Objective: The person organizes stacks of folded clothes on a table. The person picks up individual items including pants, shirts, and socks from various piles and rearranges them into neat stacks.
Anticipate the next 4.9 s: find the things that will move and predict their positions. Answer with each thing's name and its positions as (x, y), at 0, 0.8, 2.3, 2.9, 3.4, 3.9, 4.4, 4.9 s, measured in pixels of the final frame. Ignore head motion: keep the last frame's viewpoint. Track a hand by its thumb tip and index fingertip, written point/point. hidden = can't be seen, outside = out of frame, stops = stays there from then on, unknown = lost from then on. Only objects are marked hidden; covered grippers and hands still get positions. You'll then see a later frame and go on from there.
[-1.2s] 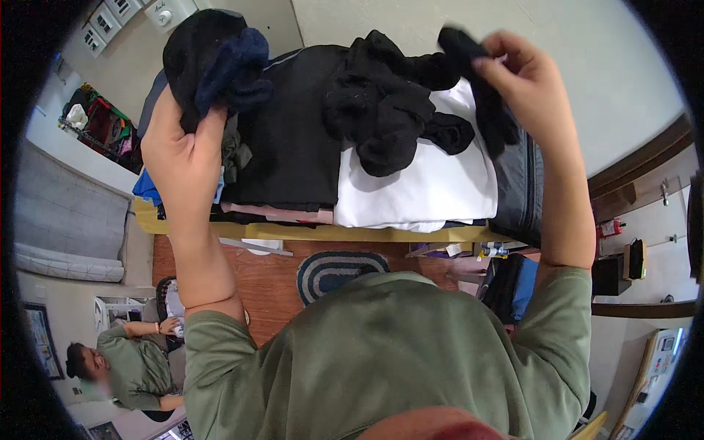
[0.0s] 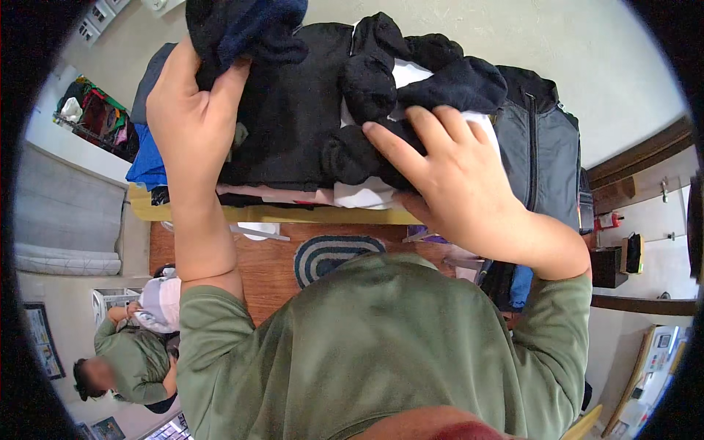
navy blue sock: (262, 30) (276, 20) (457, 96) (395, 15) (509, 3) (477, 123) (476, 169) (476, 169)
bunch of black socks: (209, 27) (219, 21) (437, 47) (374, 74) (231, 40) (289, 8) outside (286, 61)
black sock: (372, 154) (432, 107) (388, 155) stops
left hand: (239, 57)/(224, 29) (245, 51)/(230, 19) (410, 86)/(402, 57) (348, 22)/(335, 9) outside (246, 11)/(244, 0) outside outside
right hand: (413, 183)/(383, 132) (420, 95)/(434, 50) (447, 117)/(485, 68) (402, 165)/(408, 116) (514, 38)/(527, 21) (484, 69)/(500, 53) (490, 55)/(505, 37) (419, 85)/(422, 57)

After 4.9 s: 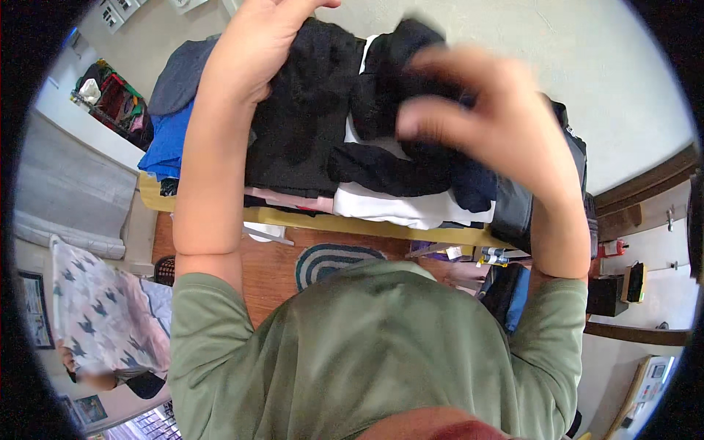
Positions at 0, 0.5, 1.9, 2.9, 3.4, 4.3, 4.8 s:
bunch of black socks: (303, 71) (399, 137) hidden hidden hidden (431, 103) (431, 103)
folded navy pants: hidden hidden outside hidden (610, 417) (295, 83) (316, 93)
left hand: outside (402, 82)/(381, 39) (594, 359)/(614, 342) (556, 422)/(564, 425) (614, 380)/(599, 409) outside (346, 75)/(314, 34)
right hand: (424, 105)/(430, 76) (419, 112)/(414, 59) (608, 386)/(613, 375) unknown

